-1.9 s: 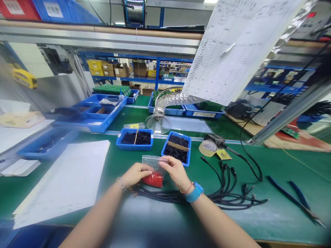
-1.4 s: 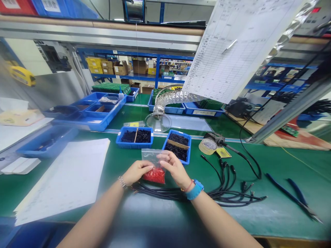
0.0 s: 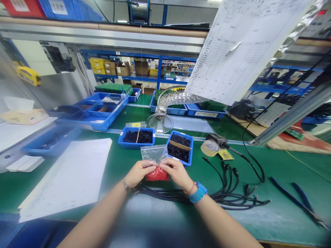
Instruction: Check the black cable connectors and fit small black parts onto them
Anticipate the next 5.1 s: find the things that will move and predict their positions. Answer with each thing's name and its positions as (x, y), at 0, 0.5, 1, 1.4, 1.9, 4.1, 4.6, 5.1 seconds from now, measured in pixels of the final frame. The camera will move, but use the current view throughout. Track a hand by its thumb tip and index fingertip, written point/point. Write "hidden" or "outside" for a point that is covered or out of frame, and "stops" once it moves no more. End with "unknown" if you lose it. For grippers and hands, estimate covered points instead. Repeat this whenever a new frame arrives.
zip bag of red parts: (156, 169) (157, 171) (159, 175) (161, 176) (153, 155) (131, 136) stops
clear bag with yellow label: (136, 125) (136, 125) (136, 125) (136, 125) (136, 125) (137, 125) (137, 123) (118, 110)
left hand: (156, 168)/(159, 168) (155, 167)/(157, 166) (158, 178)/(162, 169) (154, 172)/(163, 170) (154, 162)/(154, 155) (136, 123)/(135, 123) (137, 124)/(135, 123) (117, 112)/(119, 110)
right hand: (161, 166)/(159, 168) (166, 175)/(160, 167) (164, 177)/(163, 173) (165, 174)/(159, 172) (167, 166)/(164, 162) unknown

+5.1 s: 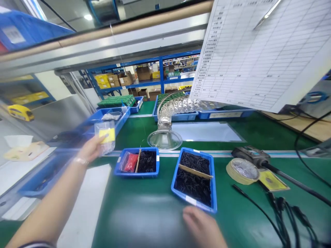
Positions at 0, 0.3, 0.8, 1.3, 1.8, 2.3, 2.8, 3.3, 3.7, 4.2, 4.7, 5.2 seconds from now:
clear bag with yellow label: (106, 136) (126, 203) (175, 217) (176, 211) (164, 215) (169, 216) (174, 217) (171, 216) stops
blue divided bin of thin black parts: (194, 177) (194, 177) (194, 177) (194, 177) (194, 177) (194, 177) (194, 177) (191, 166) (190, 167) (192, 168) (189, 170) (189, 169)
bundle of black cables: (282, 219) (282, 219) (282, 219) (282, 219) (282, 219) (282, 219) (282, 219) (282, 219) (282, 219) outside outside outside
left hand: (106, 137)/(109, 134) (123, 205)/(129, 186) (177, 223)/(174, 199) (168, 231)/(172, 222) (142, 231)/(148, 224) (140, 232)/(147, 223) (140, 232)/(146, 222) (141, 229)/(147, 220) (157, 246)/(160, 228) outside outside outside

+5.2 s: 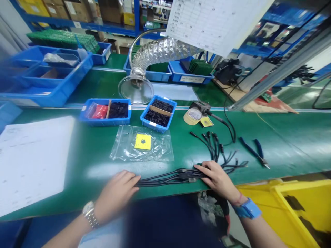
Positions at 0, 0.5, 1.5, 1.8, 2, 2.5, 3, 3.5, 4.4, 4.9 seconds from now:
bundle of black cables: (187, 176) (187, 178) (194, 176) (195, 176) (178, 185) stops
black cable with connectors: hidden hidden (145, 178) (153, 182) (168, 172) (156, 158) (157, 138) (149, 137) (150, 138) (150, 139)
left hand: (135, 187)/(140, 178) (131, 193)/(134, 174) (138, 186)/(141, 183) (140, 184)/(142, 185) (138, 177)/(144, 175) (139, 163)/(143, 161) (103, 135)/(104, 143) (90, 107)/(90, 106) (111, 106)/(107, 106) (112, 106)/(110, 106)
right hand: (201, 177)/(194, 167) (148, 183)/(147, 182) (152, 183)/(148, 183) (167, 185)/(166, 187) (176, 174)/(172, 174) (150, 161)/(146, 163) (151, 140)/(144, 140) (145, 136)/(139, 135) (152, 140)/(144, 140) (151, 140)/(143, 140)

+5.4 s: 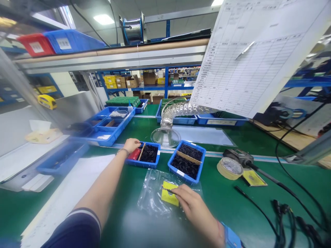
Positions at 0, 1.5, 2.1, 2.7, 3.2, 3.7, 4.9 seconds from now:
left hand: (141, 144)/(140, 145) (143, 148)/(140, 149) (144, 150)/(141, 149) (138, 143)/(137, 143) (123, 153)/(123, 153) (127, 164)/(129, 165) (142, 155)/(141, 156)

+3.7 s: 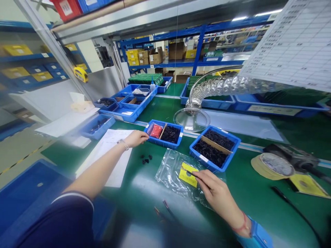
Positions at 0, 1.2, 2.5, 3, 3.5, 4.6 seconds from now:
black cable with connectors: (199, 178) (198, 176) (199, 174) (191, 176) (193, 176) (201, 189)
small black cap: hidden hidden hidden (158, 161) (159, 160) (176, 172)
left hand: (149, 140)/(150, 141) (163, 135)/(161, 135) (156, 145)/(153, 145) (163, 164)/(165, 159) (162, 163)/(164, 157) (176, 176)/(177, 170)
right hand: (199, 180)/(192, 175) (200, 180)/(192, 175) (195, 176)/(189, 174) (188, 176)/(182, 173) (189, 175)/(182, 174) (197, 189)/(190, 182)

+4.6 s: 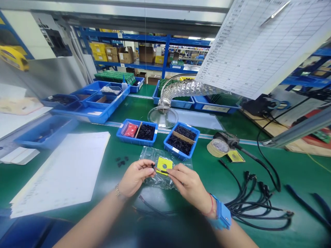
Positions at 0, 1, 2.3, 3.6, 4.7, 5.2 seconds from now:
bundle of black cables: (233, 214) (233, 214) (233, 214) (207, 212) (199, 212) (199, 212)
black cable with connectors: (175, 176) (178, 178) (175, 187) (213, 168) stops
black cable with connectors: hidden hidden hidden (151, 203) (166, 168) (176, 172)
small black cap: (153, 166) (155, 170) (161, 184) hidden hidden hidden
left hand: (154, 170)/(154, 164) (156, 173)/(157, 170) (163, 187)/(166, 184) (124, 159)/(127, 158) (129, 155)/(132, 153) (147, 165)/(148, 161)
right hand: (172, 176)/(165, 172) (174, 177)/(168, 173) (165, 183)/(167, 195) (152, 207)/(153, 209) (163, 167)/(159, 167) (169, 171)/(165, 169)

